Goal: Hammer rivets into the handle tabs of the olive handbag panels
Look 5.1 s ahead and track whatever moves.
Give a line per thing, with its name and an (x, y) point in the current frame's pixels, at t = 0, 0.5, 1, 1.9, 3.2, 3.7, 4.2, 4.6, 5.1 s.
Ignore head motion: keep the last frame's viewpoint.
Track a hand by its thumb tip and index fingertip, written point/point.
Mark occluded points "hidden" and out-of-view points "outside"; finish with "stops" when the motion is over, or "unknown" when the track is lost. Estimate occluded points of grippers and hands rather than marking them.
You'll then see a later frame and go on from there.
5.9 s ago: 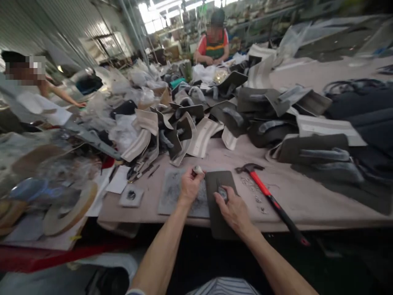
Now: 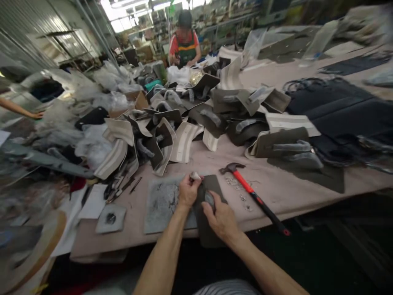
red and black claw hammer: (253, 194) (253, 194) (252, 189) (249, 181) (236, 188) (243, 190) (251, 194) stops
metal rivet setter: (195, 177) (198, 175) (200, 176) (205, 180) (201, 181) (183, 176) (159, 170) (191, 178) (197, 179)
olive panel with wrapped handle: (212, 211) (213, 208) (215, 209) (214, 211) (212, 211) (205, 202) (197, 191) (212, 215) (212, 213)
left hand: (201, 177)/(199, 176) (205, 177)/(202, 174) (206, 178)/(204, 176) (206, 182)/(209, 182) (208, 185)/(211, 185) unknown
right hand: (205, 202)/(208, 192) (206, 199)/(208, 191) (255, 195)/(261, 189) (246, 191)/(257, 199) (235, 197)/(242, 197) unknown

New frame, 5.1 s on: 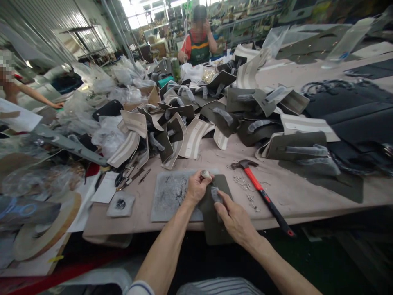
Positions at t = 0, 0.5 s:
right hand: (219, 202)/(217, 192) (263, 197)/(268, 193)

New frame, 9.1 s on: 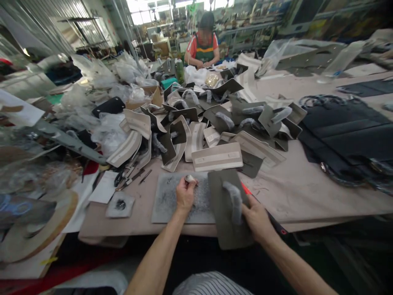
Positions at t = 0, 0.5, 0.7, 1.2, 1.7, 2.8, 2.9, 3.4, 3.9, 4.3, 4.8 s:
red and black claw hammer: (252, 197) (252, 197) (252, 197) (252, 197) (249, 195) (278, 179) (247, 195) (263, 210) stops
metal rivet setter: (189, 179) (185, 180) (196, 177) (208, 178) (211, 179) (215, 184) (215, 185) (215, 184) (193, 168) (200, 180) (207, 180)
olive panel with wrapped handle: (230, 208) (233, 210) (226, 219) (223, 215) (229, 212) (226, 219) (226, 219) (227, 219) (219, 219) (221, 224) (225, 214)
left hand: (194, 180)/(194, 180) (190, 180)/(190, 180) (202, 179)/(200, 176) (213, 181)/(213, 177) (215, 183)/(215, 179) (216, 188)/(219, 187) (216, 189)/(219, 187) (217, 189)/(219, 187) (203, 169)/(200, 167) (208, 184)/(206, 180) (214, 182)/(212, 179)
right hand: (236, 199)/(235, 194) (240, 202)/(239, 203) (229, 210)/(230, 213) (231, 206)/(234, 210) (251, 200)/(252, 198) (269, 187)/(267, 194) (247, 198)/(253, 205) (239, 203)/(230, 189) (225, 204)/(221, 201) (217, 210)/(221, 203) (211, 206)/(217, 197)

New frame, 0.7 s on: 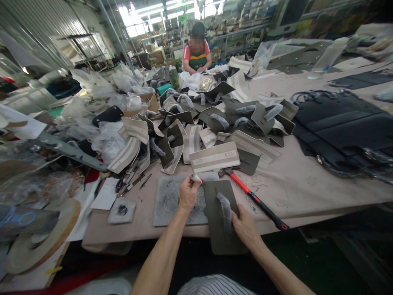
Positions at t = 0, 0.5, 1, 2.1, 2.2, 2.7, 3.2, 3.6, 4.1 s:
red and black claw hammer: (252, 195) (252, 195) (248, 193) (269, 174) (244, 192) (261, 205) stops
metal rivet setter: (195, 178) (206, 178) (209, 179) (213, 184) (214, 185) (214, 183) (191, 169) (199, 181) (205, 180)
olive panel with wrapped handle: (225, 217) (222, 213) (226, 209) (224, 216) (224, 217) (224, 216) (216, 216) (218, 221) (222, 212)
left hand: (200, 179)/(199, 177) (211, 181)/(211, 178) (213, 182)/(213, 179) (215, 188)/(218, 187) (215, 188)/(218, 186) (216, 189)/(217, 186) (199, 170)/(197, 168) (206, 184)/(205, 181) (212, 182)/(210, 179)
right hand: (229, 209)/(230, 212) (231, 205)/(234, 209) (250, 198)/(251, 196) (261, 181)/(260, 188) (244, 195)/(250, 201) (237, 201)/(228, 187) (224, 203)/(220, 200) (216, 210)/(220, 203) (210, 206)/(217, 197)

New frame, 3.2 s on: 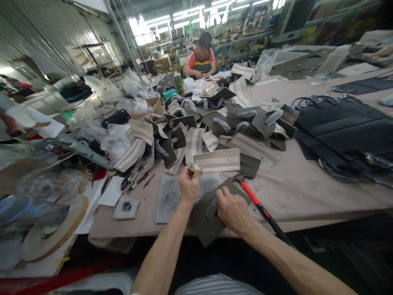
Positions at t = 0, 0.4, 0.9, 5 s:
metal rivet setter: (193, 169) (200, 181) (207, 181) (190, 185)
olive panel with wrapped handle: (217, 161) (217, 161) (217, 161) (224, 167)
left hand: (201, 170)/(199, 169) (207, 184)/(206, 181) (213, 182)/(211, 180) (195, 186)/(194, 185)
right hand: (224, 203)/(220, 200) (217, 209)/(221, 203) (211, 205)/(217, 197) (225, 160)/(228, 160)

